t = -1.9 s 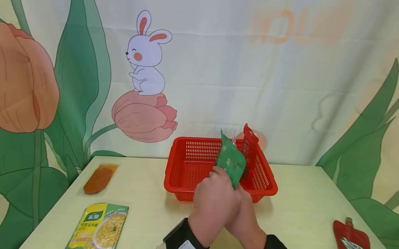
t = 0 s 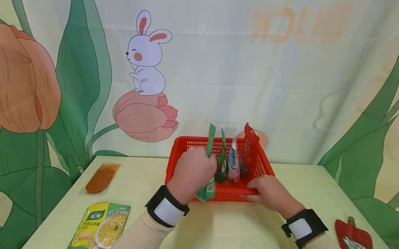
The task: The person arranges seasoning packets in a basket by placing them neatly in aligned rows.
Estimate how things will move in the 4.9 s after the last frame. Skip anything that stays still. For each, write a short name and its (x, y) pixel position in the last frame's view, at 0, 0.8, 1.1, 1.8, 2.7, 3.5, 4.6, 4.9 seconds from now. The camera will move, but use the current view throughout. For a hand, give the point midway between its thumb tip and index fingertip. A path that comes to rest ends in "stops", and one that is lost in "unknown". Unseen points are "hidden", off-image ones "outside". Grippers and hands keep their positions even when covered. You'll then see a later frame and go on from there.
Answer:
light green seasoning pouch: (209, 166) (206, 158) (205, 157) (205, 159) (204, 160) (207, 159) (209, 160) (210, 161)
left hand: (206, 160) (203, 149) (202, 148) (202, 150) (202, 149) (204, 150) (207, 152) (208, 153)

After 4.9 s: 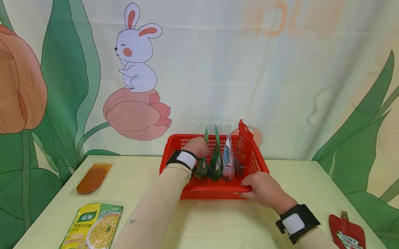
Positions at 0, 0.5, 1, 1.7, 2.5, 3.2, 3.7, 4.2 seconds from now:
left hand: (202, 151) (203, 154) (202, 156) (203, 158) (198, 158) (206, 174) (201, 181) (195, 185)

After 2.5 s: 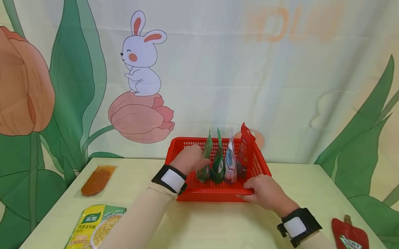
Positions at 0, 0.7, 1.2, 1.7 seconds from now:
left hand: (201, 160) (209, 177) (204, 183) (198, 187)

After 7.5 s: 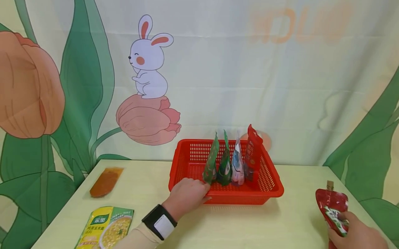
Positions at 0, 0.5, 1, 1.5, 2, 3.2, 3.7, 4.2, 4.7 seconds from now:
red Heinz ketchup pouch: (334, 216) (305, 207) (286, 201) (269, 200) (260, 200) (248, 206) (247, 208) (246, 210) (243, 210)
left hand: (202, 189) (203, 189) (203, 189) (202, 189) (205, 191) (227, 182) (226, 182) (228, 180) (228, 178)
right hand: (315, 216) (291, 202) (275, 197) (260, 197) (252, 198) (240, 203) (237, 202) (234, 200) (235, 199)

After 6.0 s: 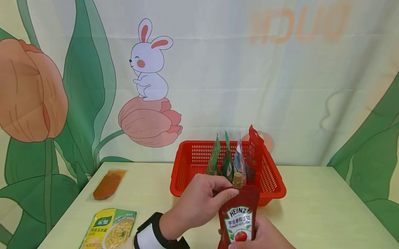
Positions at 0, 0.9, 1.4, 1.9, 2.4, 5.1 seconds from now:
red Heinz ketchup pouch: (238, 219) (232, 215) (230, 210) (229, 210) (227, 209) (227, 162)
left hand: (230, 186) (225, 178) (224, 172) (223, 171) (222, 169) (225, 166)
right hand: (222, 212) (218, 204) (215, 201) stops

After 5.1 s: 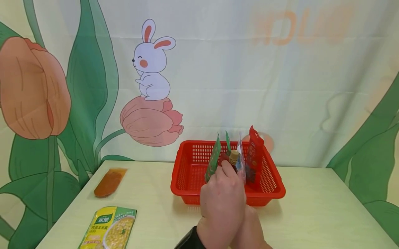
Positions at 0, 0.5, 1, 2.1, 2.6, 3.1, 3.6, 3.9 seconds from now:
red Heinz ketchup pouch: (228, 162) (224, 155) (219, 187) (206, 173) (204, 167) (201, 161) stops
left hand: (226, 165) (221, 168) (215, 163) (202, 148) (202, 142) (199, 139) stops

